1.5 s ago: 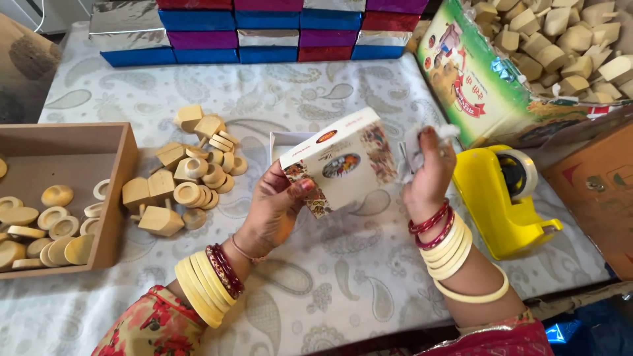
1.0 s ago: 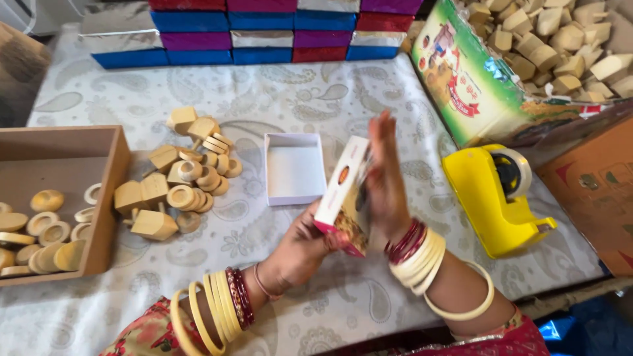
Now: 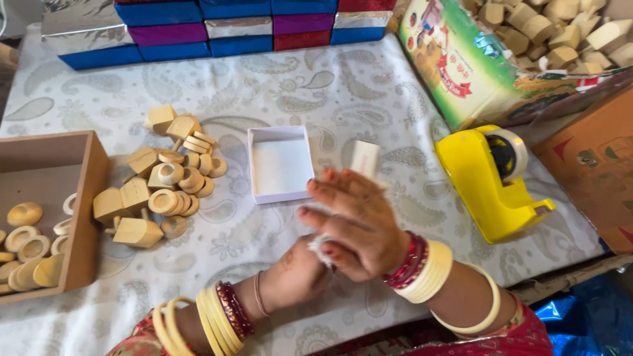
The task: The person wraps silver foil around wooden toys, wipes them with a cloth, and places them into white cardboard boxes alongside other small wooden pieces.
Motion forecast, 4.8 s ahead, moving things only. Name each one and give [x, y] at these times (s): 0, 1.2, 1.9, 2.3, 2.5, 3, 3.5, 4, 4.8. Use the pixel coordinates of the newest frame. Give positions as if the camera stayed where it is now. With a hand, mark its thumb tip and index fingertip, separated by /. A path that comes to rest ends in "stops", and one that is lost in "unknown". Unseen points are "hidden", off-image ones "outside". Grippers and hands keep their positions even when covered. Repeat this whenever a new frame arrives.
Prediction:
printed floral box lid: [362, 168] [342, 230] [372, 191] [344, 185] [342, 187] [326, 166] [331, 212] [337, 201] [351, 181]
small white cloth: [322, 247] [347, 215] [321, 233] [408, 147] [364, 188] [381, 144] [334, 177] [342, 159] [369, 215]
left hand: [333, 260]/[346, 235] [350, 245]/[342, 227] [342, 236]/[343, 214] [339, 218]/[333, 206] [340, 217]/[334, 206] [314, 191]/[309, 178] [322, 190]/[299, 157] [353, 226]/[318, 167] [352, 227]/[323, 163]
right hand: [325, 249]/[303, 219] [351, 192]/[352, 198] [322, 214]/[352, 217] [419, 126]/[412, 137] [376, 163]/[367, 146] [375, 132]/[374, 125] [334, 190]/[327, 161] [346, 199]/[340, 180] [379, 217]/[367, 207]

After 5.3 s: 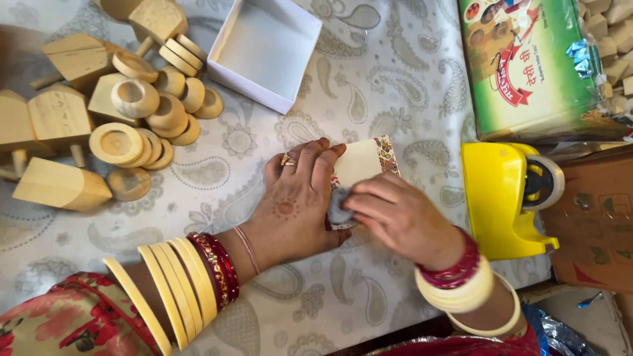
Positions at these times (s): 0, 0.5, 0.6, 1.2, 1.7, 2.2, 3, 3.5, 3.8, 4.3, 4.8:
printed floral box lid: [361, 173] [363, 178] [362, 182] [368, 183] [359, 196] [373, 186] [487, 159] [456, 155] [438, 156] [465, 153] [465, 153]
small white cloth: [341, 206] [355, 225] [380, 199] [389, 210] [355, 167] [406, 203] [544, 161] [466, 148] [453, 145] [476, 157] [476, 157]
white cardboard box base: [265, 51] [265, 51] [265, 51] [265, 51] [265, 51] [265, 51] [265, 51] [265, 51] [262, 56] [364, 170] [360, 184]
wooden dreidel top: [77, 57] [77, 57] [77, 57] [77, 57] [77, 57] [77, 57] [77, 57] [77, 57] [77, 57] [77, 57] [108, 58]
pale wooden dreidel top: [107, 97] [107, 97] [107, 97] [107, 97] [107, 97] [107, 97] [107, 97] [107, 97] [107, 97] [107, 97] [137, 91]
left hand: [348, 234]/[335, 145] [350, 234]/[335, 145] [350, 237]/[338, 145] [351, 241]/[345, 147] [349, 246]/[348, 141] [348, 238]/[349, 140] [450, 189]/[445, 135] [384, 163]/[375, 102] [292, 135]/[284, 106] [384, 238]/[369, 219] [131, 111]/[130, 36]
right hand: [359, 216]/[354, 195] [370, 219]/[360, 210] [385, 211]/[376, 201] [406, 207]/[389, 214] [383, 168]/[364, 162] [406, 197]/[397, 200] [530, 158]/[543, 152] [468, 151]/[467, 140] [447, 152]/[455, 134] [390, 201]/[382, 193] [385, 192]/[381, 182]

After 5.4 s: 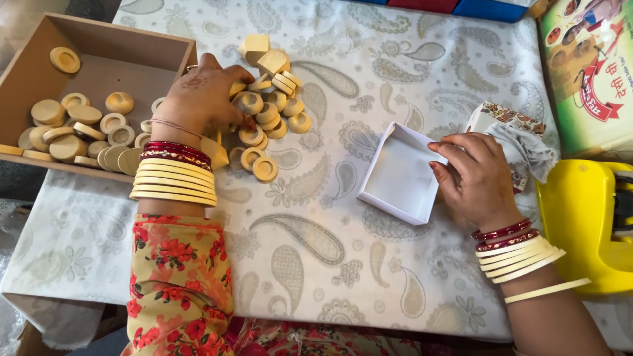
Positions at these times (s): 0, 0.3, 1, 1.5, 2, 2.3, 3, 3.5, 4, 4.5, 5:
white cardboard box base: [403, 174] [404, 175] [391, 183] [396, 192] [389, 187] stops
wooden dreidel top: [245, 86] [252, 86] [262, 55] [406, 159] [387, 165] [385, 171] [376, 163] stops
pale wooden dreidel top: [260, 100] [268, 99] [266, 82] [406, 183] [400, 181] [404, 164] [405, 164] [407, 163] [407, 170] stops
wooden dreidel top: [274, 62] [274, 62] [274, 62] [274, 62] [274, 62] [274, 62] [274, 62] [274, 62] [279, 67] [356, 92] [396, 207]
left hand: [247, 130]/[251, 78] [266, 120]/[263, 76] [278, 107]/[262, 54] [403, 199]/[399, 148] [373, 183]/[386, 166] [375, 180]/[380, 158] [371, 176]/[376, 148] [364, 170]/[378, 148] [287, 76]/[272, 53] [345, 108]/[339, 74] [385, 220]/[390, 195]
right hand: [433, 165]/[434, 148] [434, 166]/[431, 153] [427, 170]/[433, 147] [432, 176]/[432, 151] [405, 229]/[397, 204] [411, 225]/[398, 187] [405, 222]/[389, 184] [403, 212]/[396, 170] [421, 203]/[415, 148] [434, 192]/[436, 137] [434, 187]/[440, 135]

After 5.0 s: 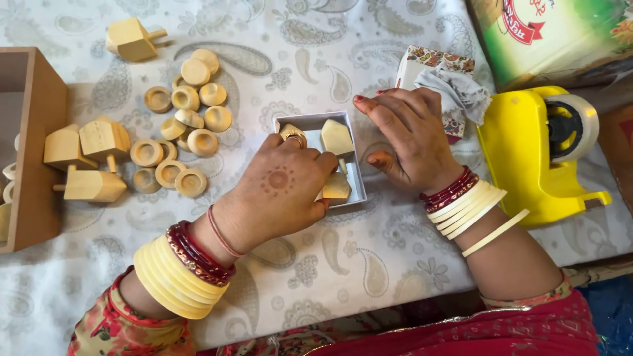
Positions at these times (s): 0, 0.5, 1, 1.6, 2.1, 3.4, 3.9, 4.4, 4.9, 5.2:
small white cloth: [455, 92] [455, 92] [455, 92] [455, 92] [455, 92] [455, 92] [455, 92] [455, 92] [444, 93] [439, 86]
wooden dreidel top: [333, 187] [328, 199] stops
small round wooden piece: hidden hidden hidden [217, 125] [317, 176] [317, 179] [316, 177] [315, 175] [323, 176] [323, 176]
left hand: [323, 205]/[322, 176] [312, 187]/[321, 163] [164, 116]/[155, 99] [247, 149]/[241, 120] [323, 192]/[316, 174] [302, 180]/[312, 152] [303, 176]/[313, 154] [299, 181]/[311, 140] [291, 121]/[299, 116] [289, 114]/[292, 113]
right hand: [363, 161]/[360, 97] [361, 161]/[357, 105] [353, 158]/[353, 113] [354, 157]/[357, 120] [349, 162]/[357, 129] [349, 192]/[325, 186] [337, 187]/[327, 180] [354, 192]/[319, 176] [456, 94]/[453, 74] [412, 122]/[442, 53]

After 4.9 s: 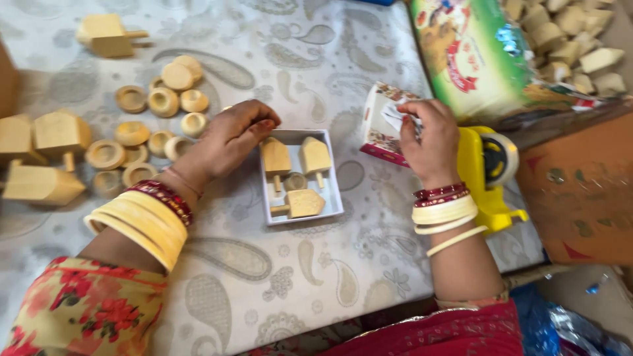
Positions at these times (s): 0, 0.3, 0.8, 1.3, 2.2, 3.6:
printed floral box lid: [391, 124] [386, 119] [367, 114] [287, 182] [295, 171] [331, 169]
small white cloth: [399, 117] [392, 114] [382, 118] [303, 194] [297, 169] [350, 144]
white cardboard box base: [300, 176] [300, 176] [300, 176] [300, 176] [290, 197] [336, 204]
left hand: [270, 124]/[275, 122] [267, 118]/[269, 119] [273, 122]/[268, 124] [270, 121]/[274, 120] [273, 208]/[293, 125] [314, 219]/[301, 118]
right hand: [408, 118]/[405, 103] [370, 141]/[395, 88] [361, 147]/[374, 98] [298, 235]/[291, 176] [316, 186]/[299, 159] [356, 157]/[352, 144]

